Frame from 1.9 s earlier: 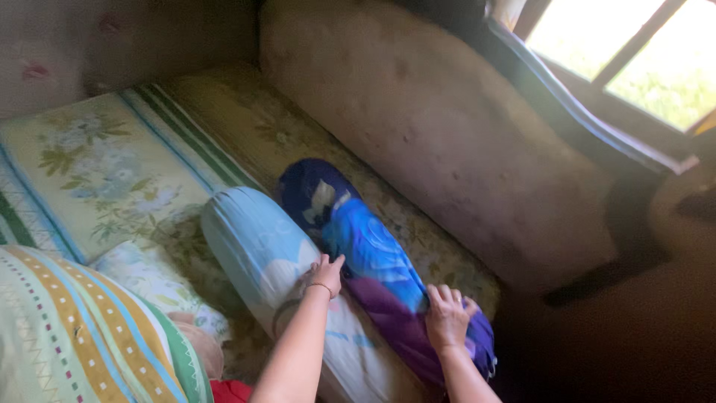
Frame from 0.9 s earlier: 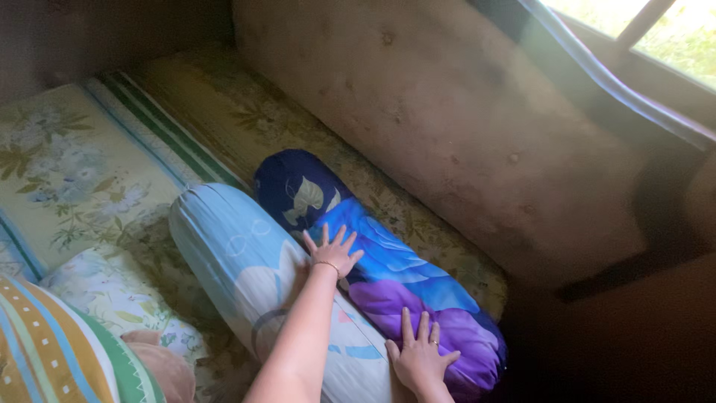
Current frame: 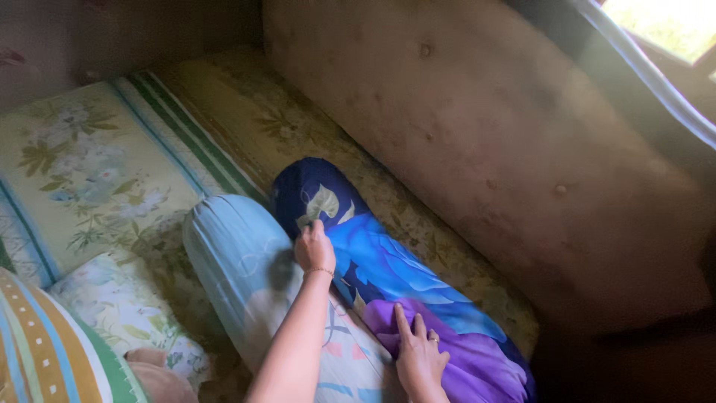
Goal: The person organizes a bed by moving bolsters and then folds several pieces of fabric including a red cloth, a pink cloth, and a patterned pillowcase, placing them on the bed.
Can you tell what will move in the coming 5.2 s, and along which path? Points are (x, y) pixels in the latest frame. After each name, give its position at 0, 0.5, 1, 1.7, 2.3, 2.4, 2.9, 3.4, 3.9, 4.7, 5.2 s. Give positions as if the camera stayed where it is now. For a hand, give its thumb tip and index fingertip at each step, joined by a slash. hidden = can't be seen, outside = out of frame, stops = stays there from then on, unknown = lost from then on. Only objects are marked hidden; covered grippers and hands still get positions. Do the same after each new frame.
green and yellow striped floral bolster: (50, 349) (50, 349) (50, 349) (50, 349) (50, 349) (50, 349) (50, 349) (50, 349) (50, 349) outside outside
left hand: (318, 232)/(319, 227) (347, 266)/(336, 245) (345, 292)/(332, 270) (345, 329)/(326, 305) (291, 389)/(264, 354) outside/(236, 370) outside outside outside outside outside
right hand: (406, 343)/(399, 306) (397, 362)/(400, 323) (384, 357)/(404, 324) (388, 363)/(410, 331) (362, 380)/(386, 340) (347, 389)/(371, 352) outside/(251, 399) outside outside outside outside

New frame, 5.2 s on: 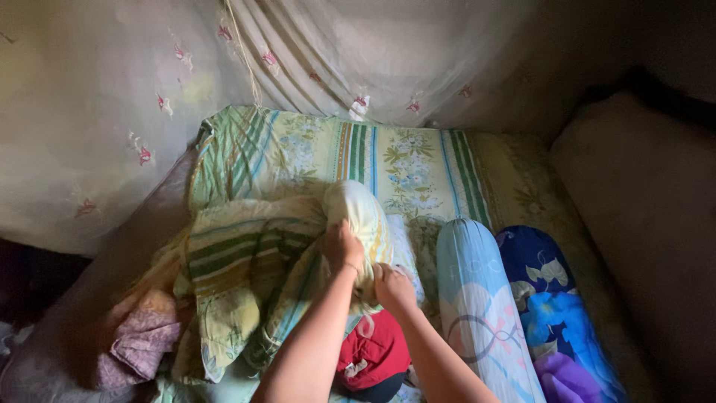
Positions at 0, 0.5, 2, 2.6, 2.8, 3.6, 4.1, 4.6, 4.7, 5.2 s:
green and yellow striped floral bolster: (360, 241) (364, 272) (369, 273) (370, 273) (366, 272) (384, 285) (379, 280) (379, 276) (379, 273) (375, 270)
left hand: (352, 235)/(347, 228) (373, 291)/(373, 295) (386, 343)/(382, 338) (360, 311)/(335, 291) (351, 310)/(332, 305) (381, 329)/(368, 317) (365, 321)/(357, 316) (387, 276)/(379, 258) (387, 270)/(375, 248) (370, 256)/(353, 254)
right hand: (376, 268)/(374, 266) (381, 297)/(389, 295) (358, 288)/(382, 284) (377, 295)/(385, 295) (374, 302)/(386, 299) (386, 279)/(402, 270) (366, 326)/(391, 293) (365, 323)/(387, 289) (365, 327)/(383, 292) (374, 331)/(364, 313)

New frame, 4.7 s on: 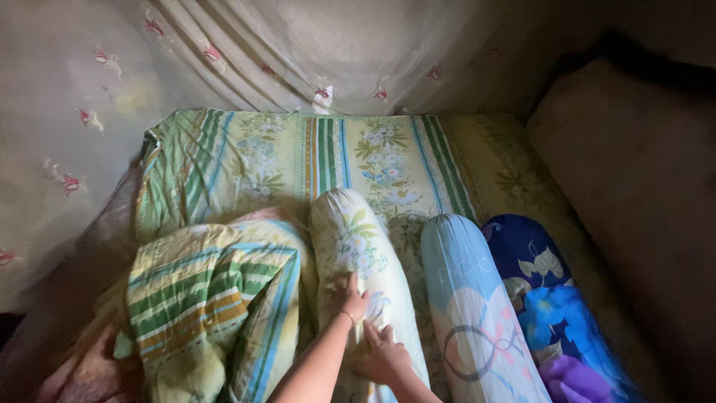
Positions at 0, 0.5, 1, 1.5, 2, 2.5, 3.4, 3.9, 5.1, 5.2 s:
green and yellow striped floral bolster: (364, 293) (360, 287) (352, 283) (277, 251) (264, 265) (270, 278) (260, 286) (250, 291) (286, 292) (286, 289)
left hand: (373, 288)/(356, 264) (353, 272)/(334, 271) (329, 242)/(329, 234) (264, 214)/(263, 202) (310, 296)/(285, 261) (346, 395)/(340, 356) (308, 316)/(299, 320) (318, 362)/(308, 356) (286, 301)/(253, 291) (284, 292)/(241, 285)
right hand: (353, 365)/(370, 319) (365, 358)/(352, 338) (349, 349)/(359, 298) (331, 316)/(330, 264) (332, 340)/(320, 325) (357, 329)/(368, 329) (345, 375)/(362, 349) (361, 368)/(362, 347) (335, 397)/(346, 348) (339, 396)/(347, 351)

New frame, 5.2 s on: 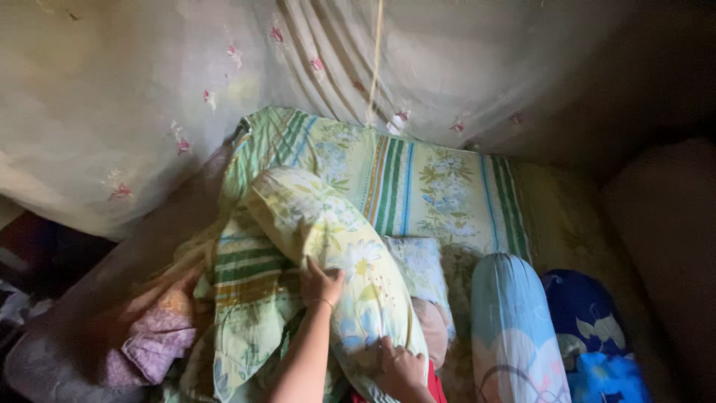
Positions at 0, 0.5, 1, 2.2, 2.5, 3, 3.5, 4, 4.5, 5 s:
green and yellow striped floral bolster: (347, 269) (352, 270) (328, 280) (323, 280) (319, 276) (312, 276) (311, 280) (309, 287) (308, 284) (314, 295)
left hand: (342, 272)/(309, 254) (348, 284)/(338, 250) (331, 321)/(320, 295) (320, 245)/(305, 227) (319, 241)/(306, 224) (313, 248)/(301, 229) (310, 244)/(295, 222) (316, 240)/(304, 221) (312, 243)/(301, 222) (303, 233)/(270, 214)
right hand: (370, 376)/(386, 339) (404, 356)/(414, 329) (372, 309)/(380, 274) (349, 304)/(363, 283) (325, 283)/(343, 256) (311, 301)/(333, 269) (306, 314)/(329, 278) (316, 296)/(336, 268) (320, 294)/(343, 272) (373, 290)/(388, 286)

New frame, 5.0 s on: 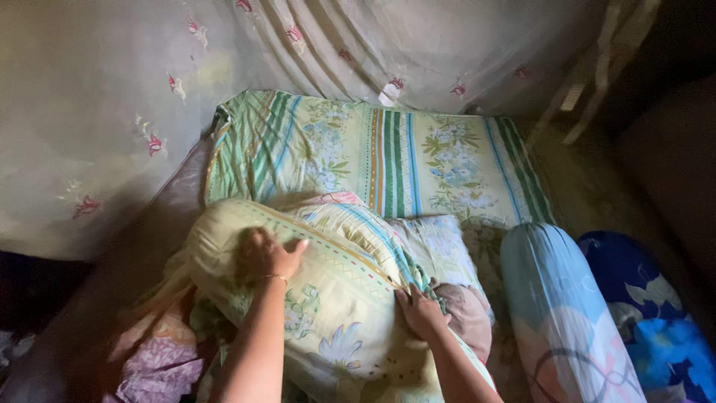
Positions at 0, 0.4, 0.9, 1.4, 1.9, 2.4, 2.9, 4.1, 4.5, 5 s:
green and yellow striped floral bolster: (330, 308) (329, 307) (342, 305) (363, 298) (360, 309) (357, 306) (352, 309) (352, 317) stops
left hand: (305, 240)/(261, 224) (284, 249)/(284, 250) (266, 203)/(268, 202) (281, 262)/(278, 257) (369, 255)/(350, 233) (359, 267)/(343, 241) (324, 235)/(304, 214) (299, 245)/(278, 225) stops
right hand: (397, 289)/(411, 280) (392, 317)/(395, 308) (418, 286)/(415, 281) (443, 314)/(439, 300) (408, 350)/(422, 342) (357, 318)/(374, 282) (359, 337)/(377, 302) (414, 329)/(432, 307) stops

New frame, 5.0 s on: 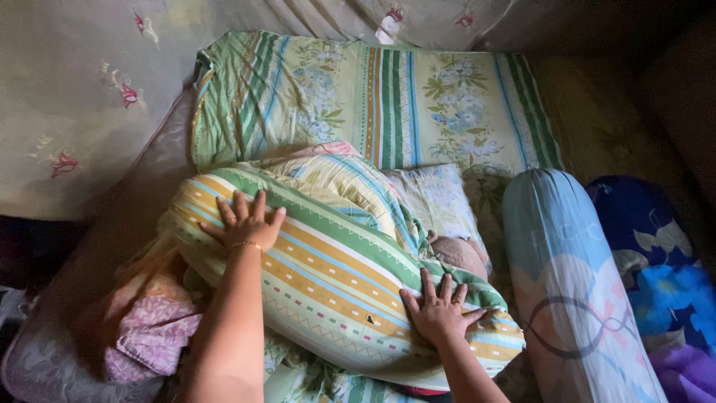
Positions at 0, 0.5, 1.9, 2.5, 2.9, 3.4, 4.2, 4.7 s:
green and yellow striped floral bolster: (341, 282) (343, 281) (335, 289) (364, 239) (365, 257) (368, 260) (352, 245) (341, 242)
left hand: (283, 211)/(259, 190) (282, 211)/(258, 192) (315, 204)/(314, 205) (307, 175)/(301, 182) (346, 209)/(331, 182) (355, 216)/(337, 184) (399, 223)/(387, 194) (391, 228)/(383, 204)
right hand: (402, 293)/(425, 270) (402, 290)/(426, 267) (377, 275)/(391, 254) (404, 265)/(407, 236) (385, 292)/(407, 257) (347, 277)/(365, 233) (425, 256)/(448, 229) (451, 263)/(477, 241)

